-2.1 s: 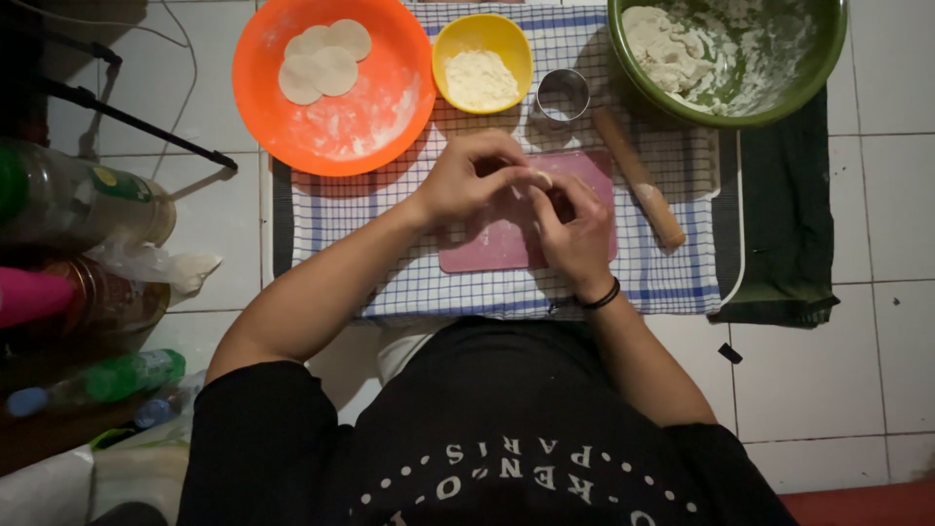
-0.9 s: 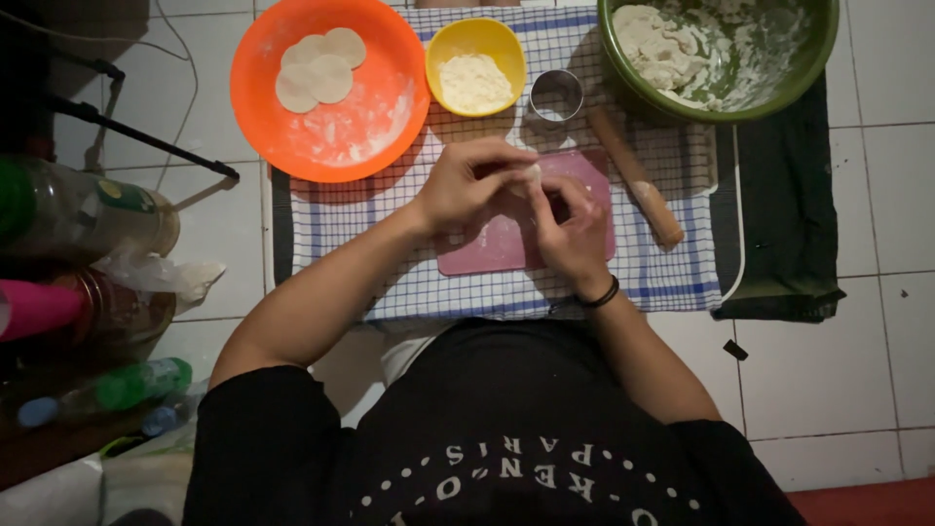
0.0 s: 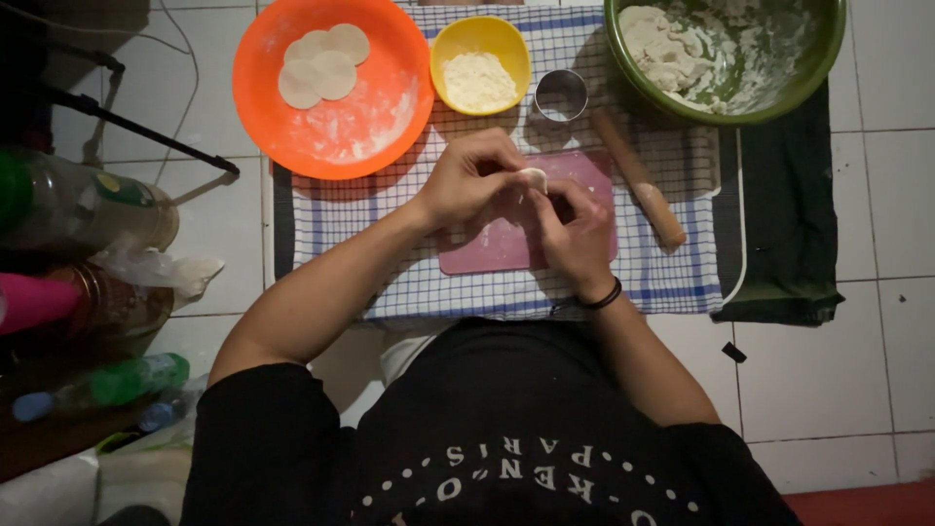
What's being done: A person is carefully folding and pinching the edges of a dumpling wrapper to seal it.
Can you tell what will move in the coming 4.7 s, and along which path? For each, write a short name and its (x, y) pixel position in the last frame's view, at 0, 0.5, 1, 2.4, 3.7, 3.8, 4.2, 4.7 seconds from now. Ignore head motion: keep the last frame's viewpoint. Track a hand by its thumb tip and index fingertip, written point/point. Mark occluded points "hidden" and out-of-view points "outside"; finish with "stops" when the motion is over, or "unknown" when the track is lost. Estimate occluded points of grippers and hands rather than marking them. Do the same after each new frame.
left hand: (534, 183)/(530, 173) (533, 180)/(535, 175) (538, 191)/(543, 172) (531, 186)/(526, 176) (535, 180)/(536, 172) (533, 177)/(534, 169) (529, 178)/(540, 171) (523, 164)/(538, 165)

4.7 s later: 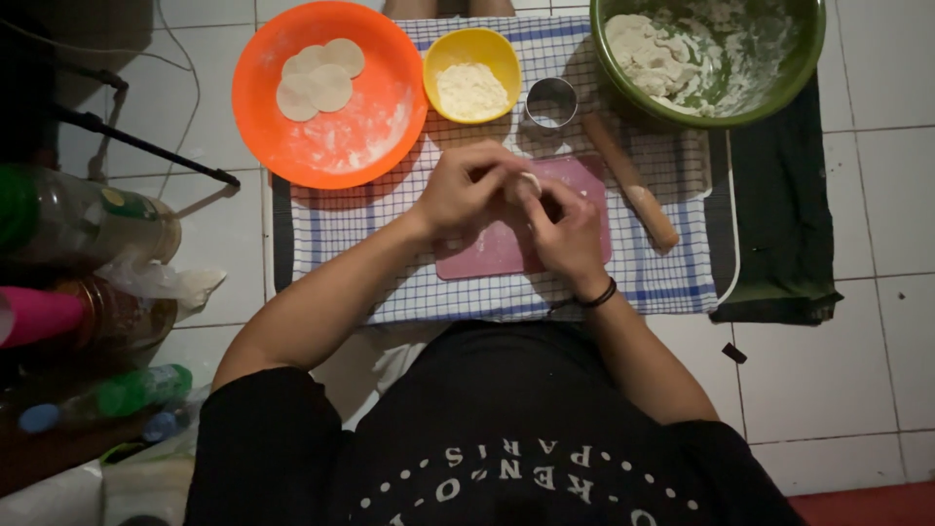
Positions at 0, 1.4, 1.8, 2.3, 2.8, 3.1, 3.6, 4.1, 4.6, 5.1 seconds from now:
small white dumpling wrapper: (527, 186) (523, 189) (523, 189) (533, 174) (534, 172) (525, 186) (507, 158) (475, 162) (505, 182) (512, 184)
wooden rolling pin: (630, 181) (630, 181) (630, 181) (630, 181) (630, 181) (630, 181) (630, 181) (630, 181) (616, 161) (625, 131)
left hand: (516, 170)/(531, 170) (529, 192)/(521, 190) (527, 184)/(531, 181) (527, 167)/(528, 168) (527, 168)/(527, 163) (531, 184)/(535, 174) (510, 155)/(511, 156) (486, 142)/(486, 142) (517, 174)/(517, 169) (522, 178)/(522, 173)
right hand: (518, 192)/(521, 189) (510, 207)/(517, 192) (515, 207)/(521, 207) (527, 188)/(527, 192) (520, 180)/(524, 198) (525, 195)/(534, 220) (436, 259)/(397, 238) (398, 357)/(364, 335) (620, 208)/(642, 176) (639, 166)/(656, 146)

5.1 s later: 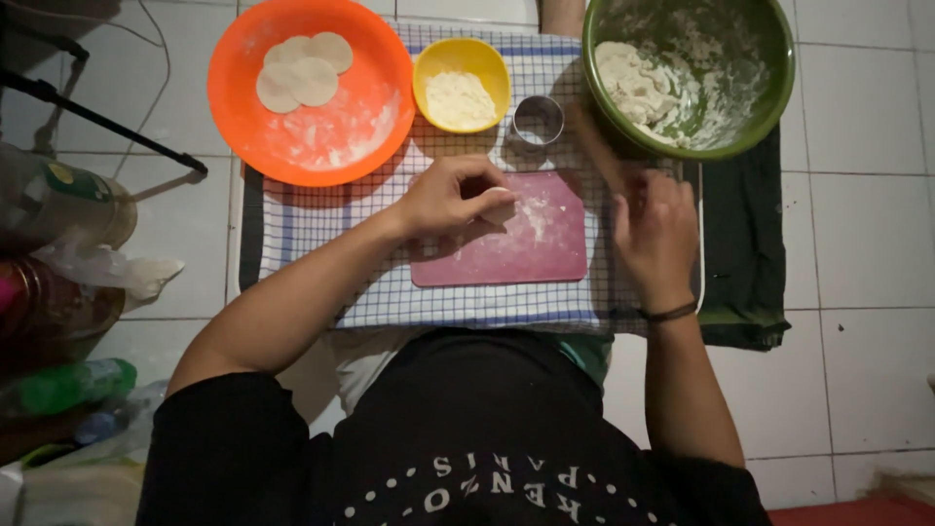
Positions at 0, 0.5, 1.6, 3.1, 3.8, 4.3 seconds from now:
small white dumpling wrapper: (498, 206) (496, 204) (489, 183) (486, 182) (492, 174) (488, 181)
left hand: (509, 201)/(508, 196) (499, 197)/(499, 190) (486, 170)/(488, 170) (490, 170)/(489, 175) (486, 156)/(486, 157) (491, 170)/(486, 166)
right hand: (617, 199)/(634, 181) (489, 223)/(492, 200) (477, 202)/(497, 220) (482, 200)/(506, 220) (477, 191)/(502, 219) (476, 200)/(498, 221)

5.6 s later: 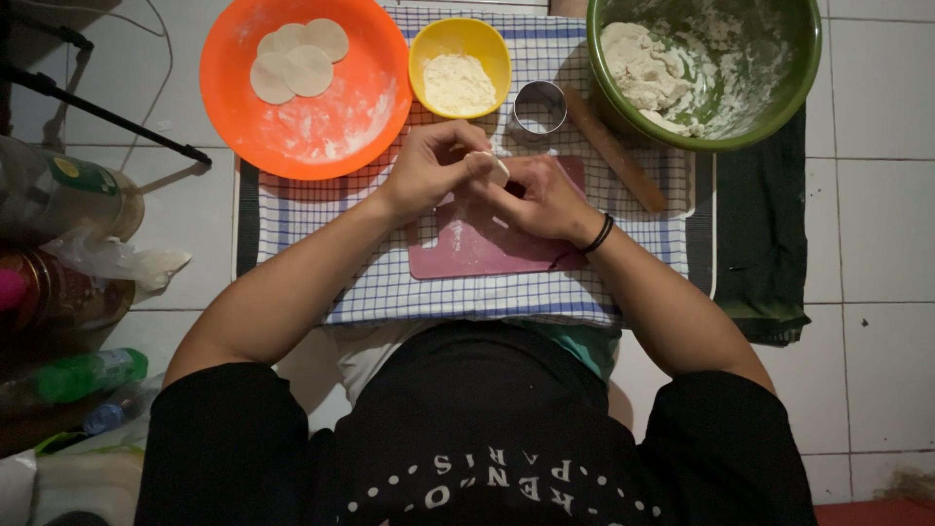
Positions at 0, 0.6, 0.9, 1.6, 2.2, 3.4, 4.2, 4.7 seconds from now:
left hand: (494, 160)/(490, 155) (498, 164)/(495, 160) (498, 165)/(493, 163) (490, 152)/(489, 151) (490, 148)/(490, 146) (494, 154)/(491, 135) (494, 160)/(486, 148) (493, 159)/(485, 150)
right hand: (477, 191)/(500, 205) (480, 188)/(504, 206) (485, 183)/(508, 205) (475, 187)/(506, 203) (475, 178)/(499, 201) (484, 168)/(503, 208) stops

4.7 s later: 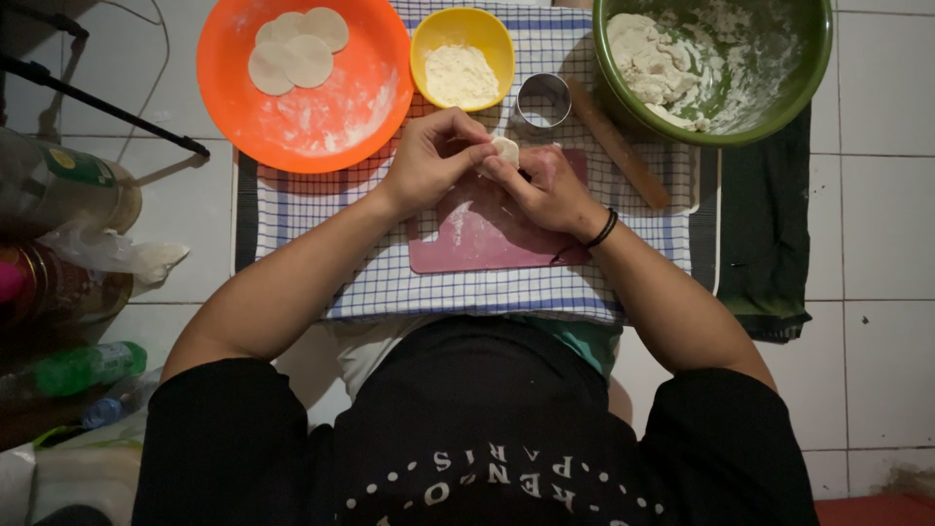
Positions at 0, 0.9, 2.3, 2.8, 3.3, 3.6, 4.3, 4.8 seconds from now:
left hand: (497, 151)/(489, 141) (497, 150)/(488, 143) (503, 153)/(509, 139) (499, 148)/(505, 127) (500, 157)/(497, 153) (494, 132)/(494, 130) (499, 146)/(503, 134) (502, 142)/(503, 131)

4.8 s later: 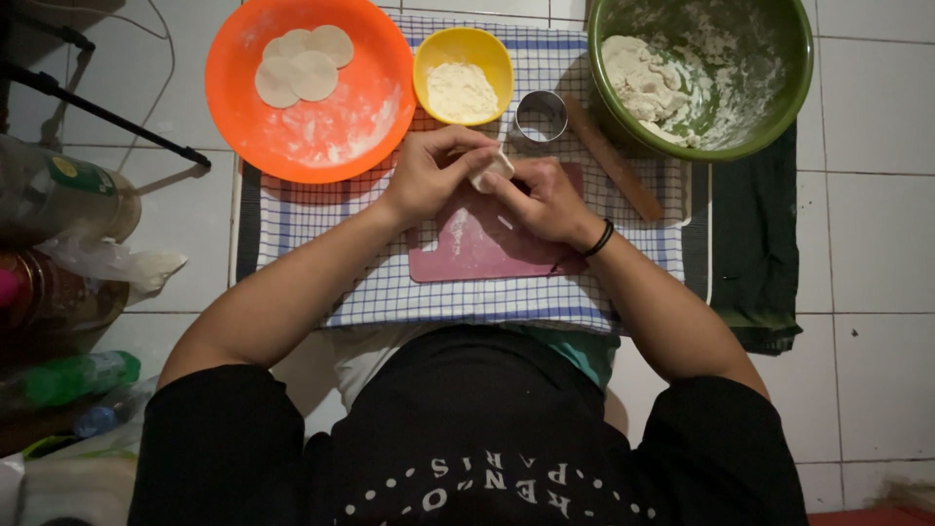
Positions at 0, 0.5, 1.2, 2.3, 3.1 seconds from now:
small white dumpling wrapper: (492, 172) (494, 174) (509, 169) (532, 184) (524, 186)
left hand: (497, 156)/(498, 146) (495, 165)/(501, 149) (508, 160)/(517, 149) (533, 178)/(538, 169) (533, 173)/(540, 159)
right hand: (484, 180)/(495, 200) (485, 183)/(502, 204) (498, 177)/(513, 200) (526, 186)/(523, 195) (508, 197)/(520, 195)

